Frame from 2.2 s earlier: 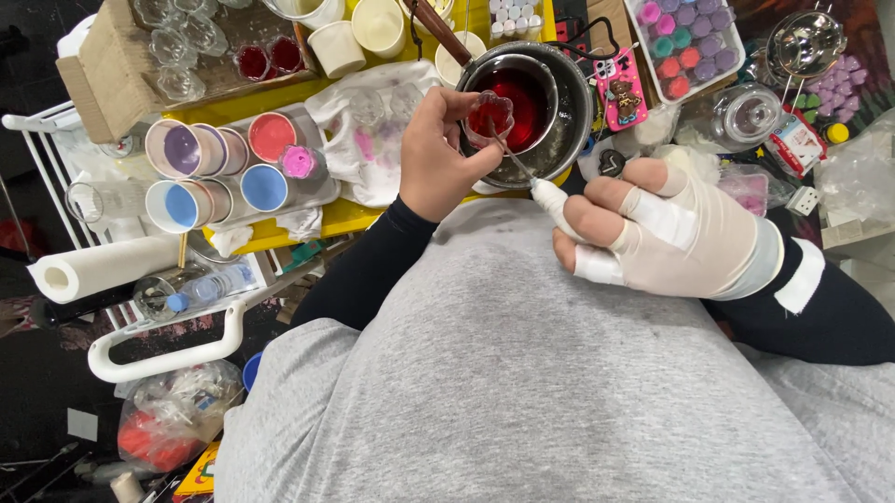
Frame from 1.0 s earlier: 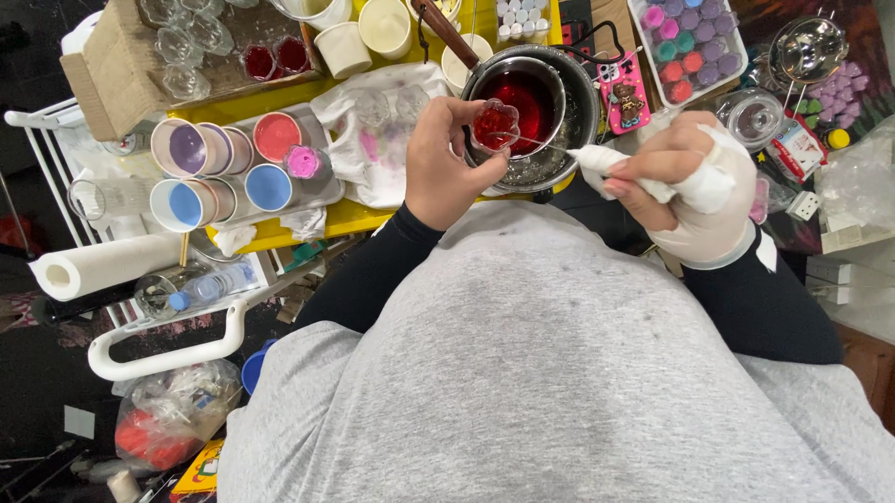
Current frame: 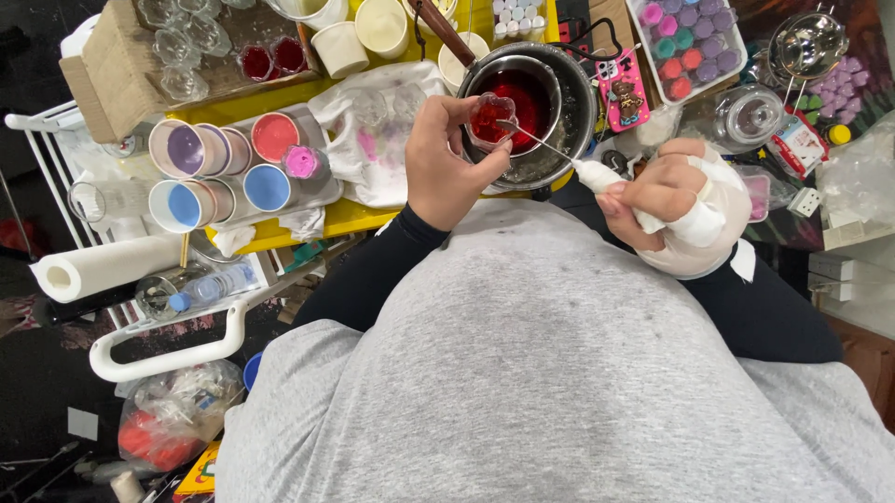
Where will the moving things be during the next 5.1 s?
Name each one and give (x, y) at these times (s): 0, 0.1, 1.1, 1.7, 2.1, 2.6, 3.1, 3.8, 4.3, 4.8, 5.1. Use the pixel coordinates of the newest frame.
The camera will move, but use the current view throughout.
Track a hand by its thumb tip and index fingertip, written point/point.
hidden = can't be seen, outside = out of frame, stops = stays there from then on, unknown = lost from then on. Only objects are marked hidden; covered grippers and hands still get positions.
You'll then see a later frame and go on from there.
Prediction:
small flower-shaped glass cup with red liquid: (491, 122) (491, 122) (473, 127) (461, 129) (483, 119) (485, 117) (465, 120) (482, 124) (479, 121) (469, 124) (471, 129)
metal spoon with white wrapped handle: (587, 170) (589, 169) (577, 103) (594, 97) (611, 98) (623, 96) (569, 100) (589, 106) (599, 90) (578, 97) (599, 85)
left hand: (501, 141)/(473, 106) (501, 141)/(472, 104) (482, 146)/(454, 115) (471, 149)/(444, 120) (489, 141)/(465, 104) (493, 136)/(466, 100) (477, 140)/(450, 107) (489, 143)/(463, 107) (488, 140)/(462, 108) (478, 143)/(450, 116) (478, 146)/(452, 115)
right hand: (604, 195)/(625, 201) (609, 192)/(631, 198) (600, 82)/(606, 82) (632, 69)/(639, 71) (665, 74)/(669, 86) (666, 93)/(675, 101) (595, 79)/(605, 80) (634, 90)/(638, 96) (634, 85)/(639, 85) (609, 74)/(616, 77) (647, 61)/(651, 65)

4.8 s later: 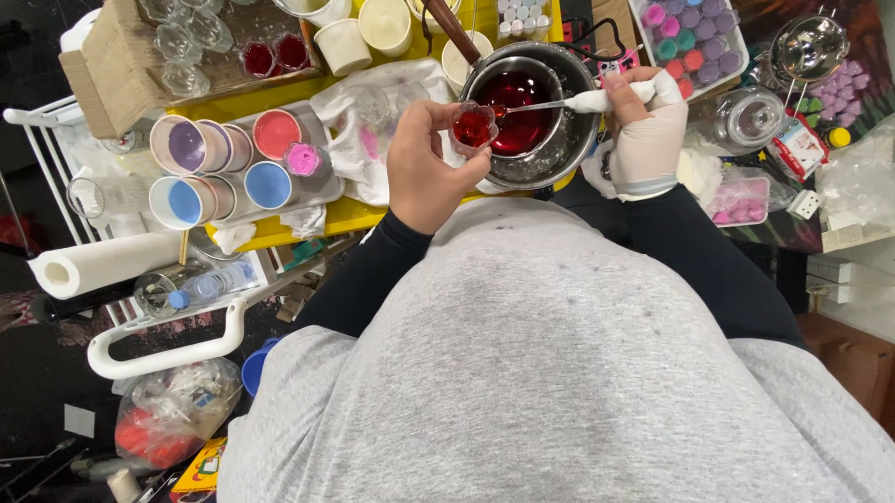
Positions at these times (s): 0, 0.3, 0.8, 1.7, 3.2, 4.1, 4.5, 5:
small flower-shaped glass cup with red liquid: (473, 129) (475, 133) (495, 127) (492, 124) (494, 128) (496, 129) (498, 131) (483, 128)
metal spoon with white wrapped handle: (582, 102) (604, 91) (585, 143) (569, 155) (578, 152) (581, 154) (581, 158) (593, 112)
left hand: (481, 147)/(454, 120) (481, 151)/(456, 119) (502, 146)/(473, 114) (500, 143)/(472, 106) (504, 149)/(474, 112) (501, 151)/(480, 114) (502, 156)/(481, 115) (492, 150)/(465, 117)
right hand: (614, 80)/(620, 83) (652, 69)/(657, 73) (597, 163)/(625, 162) (572, 199)/(589, 201) (579, 191)/(598, 184) (585, 186)/(605, 180) (581, 185)/(602, 179) (612, 114)/(622, 117)

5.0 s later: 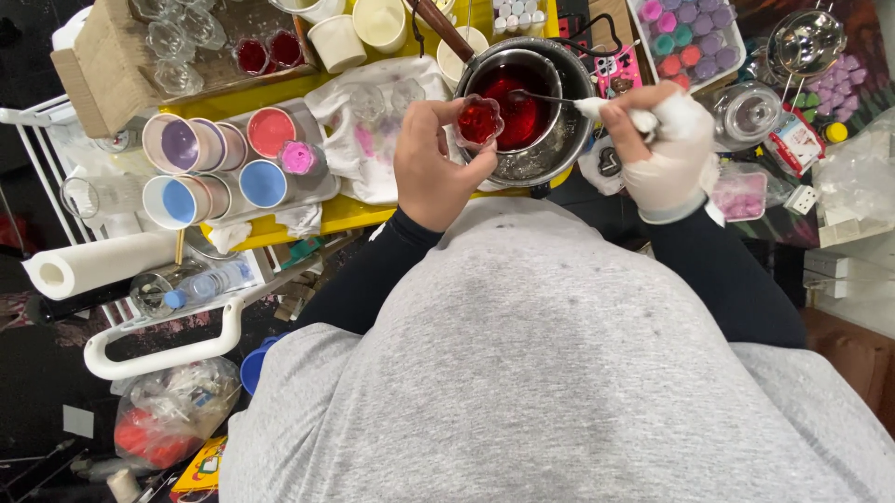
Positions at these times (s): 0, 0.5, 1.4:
small flower-shaped glass cup with red liquid: (478, 123) (452, 120) (484, 123)
metal spoon with white wrapped handle: (589, 106) (571, 100) (573, 138)
left hand: (487, 145)/(460, 112) (463, 140)/(436, 105) (493, 142)/(464, 109)
right hand: (607, 107)/(617, 111) (604, 79)/(608, 84) (595, 152)/(616, 156)

